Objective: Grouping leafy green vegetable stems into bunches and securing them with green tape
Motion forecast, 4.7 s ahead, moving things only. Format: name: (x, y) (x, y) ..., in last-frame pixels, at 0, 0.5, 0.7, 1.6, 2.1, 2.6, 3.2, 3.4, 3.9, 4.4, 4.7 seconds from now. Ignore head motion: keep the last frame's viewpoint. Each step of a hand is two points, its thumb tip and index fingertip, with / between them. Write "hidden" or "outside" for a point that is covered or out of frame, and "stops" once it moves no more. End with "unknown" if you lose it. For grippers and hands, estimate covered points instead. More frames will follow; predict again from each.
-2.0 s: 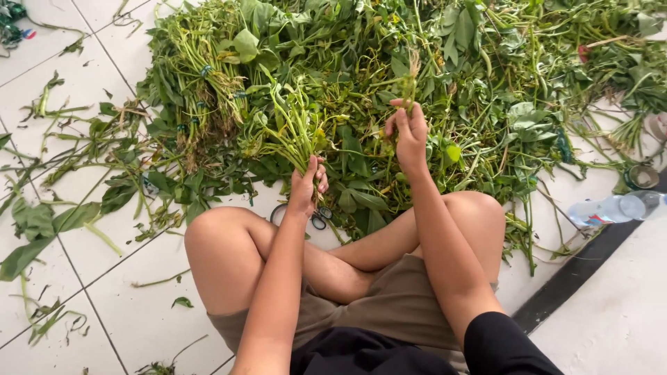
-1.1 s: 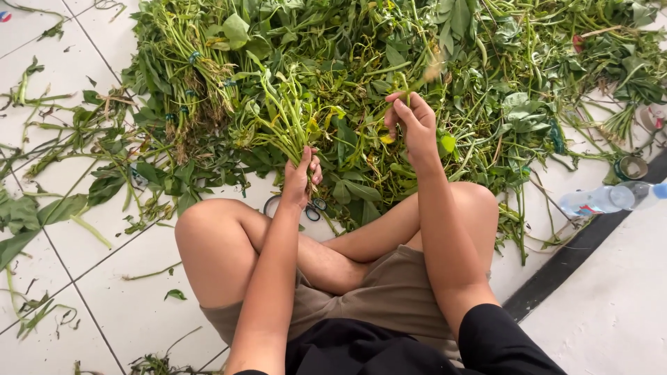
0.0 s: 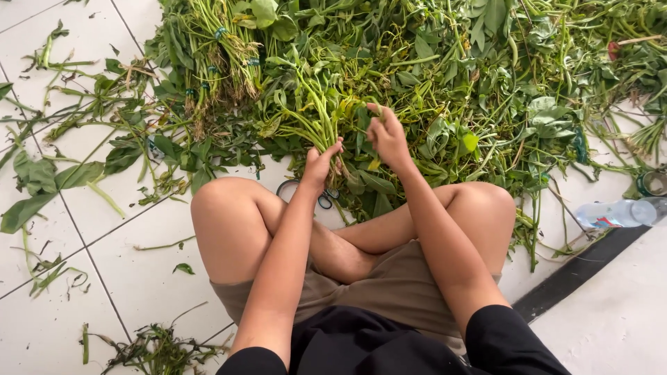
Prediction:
bunch of leafy green stems: (315, 117) (323, 118) (322, 118) (317, 116) (317, 117) (322, 115) (326, 117) (325, 116) (326, 118) (325, 94) (395, 46)
left hand: (339, 144)/(341, 148) (338, 143)/(344, 151) (339, 142)/(341, 148) (333, 136)/(333, 141) (335, 138)/(337, 145) (337, 139)/(341, 136) (337, 140)/(341, 137) (338, 141)/(341, 136) (342, 143)/(342, 142) (345, 114)/(338, 119) (397, 68)/(398, 48)
right hand: (374, 118)/(366, 107) (352, 142)/(342, 119) (346, 157)/(341, 131) (350, 154)/(348, 127) (349, 146)/(351, 137) (345, 148)/(347, 143) (343, 152)/(346, 146) (343, 151)/(349, 144) (343, 160)/(344, 155) (352, 150)/(343, 143) (389, 112)/(381, 95)

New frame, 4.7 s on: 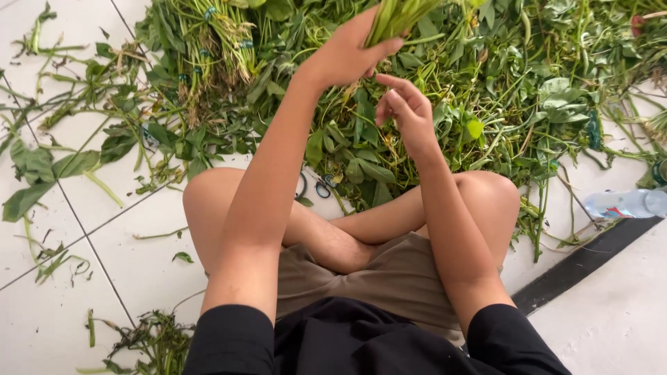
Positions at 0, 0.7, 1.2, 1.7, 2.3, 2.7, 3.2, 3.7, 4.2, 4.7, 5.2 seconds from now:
bunch of leafy green stems: (394, 21) (381, 83) (394, 84) (408, 82) (401, 86) (388, 95) (375, 93) (383, 90) (395, 89) (383, 94) (390, 95)
roll of green tape: (290, 179) (290, 179) (290, 179) (305, 171) (380, 126) (372, 123) (363, 123) (369, 119) (382, 122) (370, 117) (373, 123)
left hand: (395, 47)/(398, 24) (376, 148)/(356, 111) (319, 148)/(307, 144) (322, 166)/(312, 163) (377, 151)/(377, 147) (371, 147)/(368, 144) (355, 120)/(364, 116) (371, 138)/(368, 128) (374, 147)/(377, 141) (372, 133)/(368, 132) (375, 149)/(371, 141)
right hand: (387, 96)/(378, 76) (351, 105)/(357, 117) (380, 101)/(382, 108) (395, 93)/(396, 102) (398, 109)/(402, 128) (384, 120)/(391, 133) (372, 136)/(376, 134) (387, 115)/(380, 122) (393, 111)/(395, 127) (380, 123)/(391, 136) (383, 116)/(390, 130)

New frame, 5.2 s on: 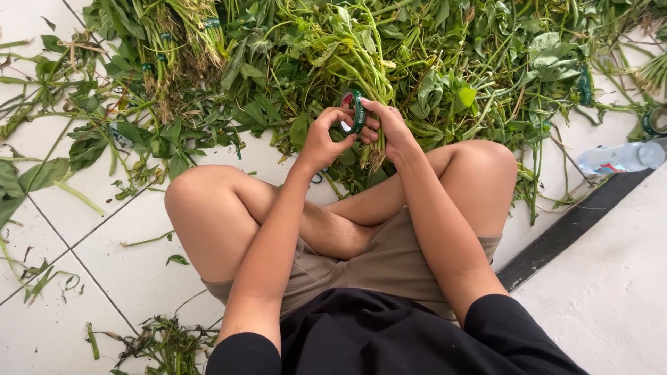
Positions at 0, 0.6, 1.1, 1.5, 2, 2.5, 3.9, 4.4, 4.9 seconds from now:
bunch of leafy green stems: (368, 75) (359, 75) (372, 69) (365, 75) (364, 73) (358, 76) (354, 74) (361, 71) (356, 69)
left hand: (357, 135)/(352, 127) (351, 114)/(347, 112) (360, 133)/(356, 127) (356, 120)/(349, 127) (356, 121)/(347, 126) (353, 118)/(346, 125) (352, 118)/(344, 125) (360, 131)/(350, 128) (352, 119)/(346, 128)

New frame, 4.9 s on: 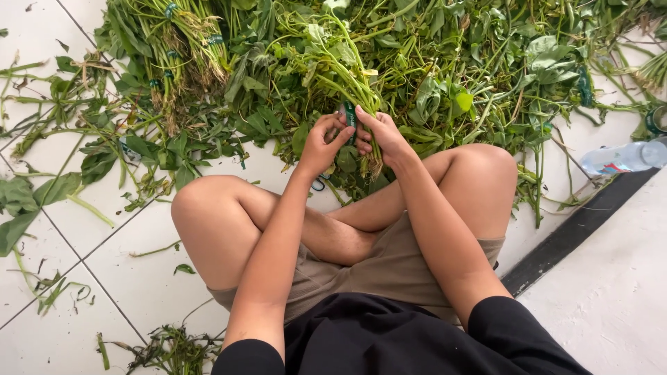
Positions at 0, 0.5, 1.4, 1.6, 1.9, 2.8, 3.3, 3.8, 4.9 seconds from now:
bunch of leafy green stems: (353, 79) (364, 75) (368, 73) (359, 77) (351, 77) (364, 76) (362, 75) (358, 85) (356, 86)
right hand: (357, 106)/(364, 127) (365, 96)/(368, 119) (369, 95)/(360, 115) (362, 100)/(359, 122) (359, 100)/(358, 126) (375, 94)/(361, 115) (369, 94)/(358, 117) (354, 105)/(361, 122) (351, 105)/(360, 125)

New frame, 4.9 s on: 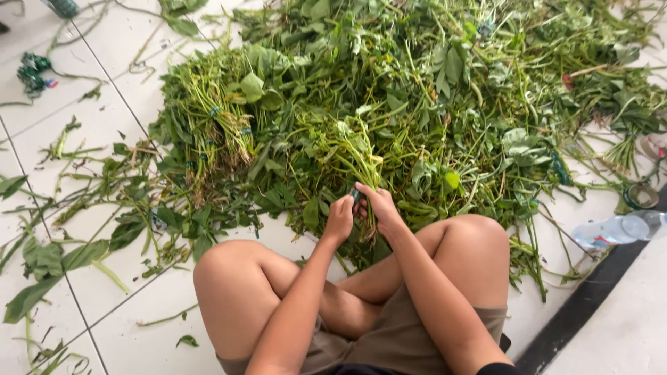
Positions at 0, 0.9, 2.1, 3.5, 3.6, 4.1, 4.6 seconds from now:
roll of green tape: (353, 197) (352, 194) (351, 194) (339, 179) (337, 180) (338, 181) (329, 181)
left hand: (357, 198)/(360, 213) (354, 196)/(359, 213) (356, 190)/(361, 210) (347, 189)/(352, 186) (348, 192)/(347, 180) (350, 196)/(345, 180) (344, 192)/(349, 185)
right hand: (357, 181)/(365, 197) (355, 181)/(364, 198) (355, 180)/(363, 195) (354, 179)/(353, 180) stops

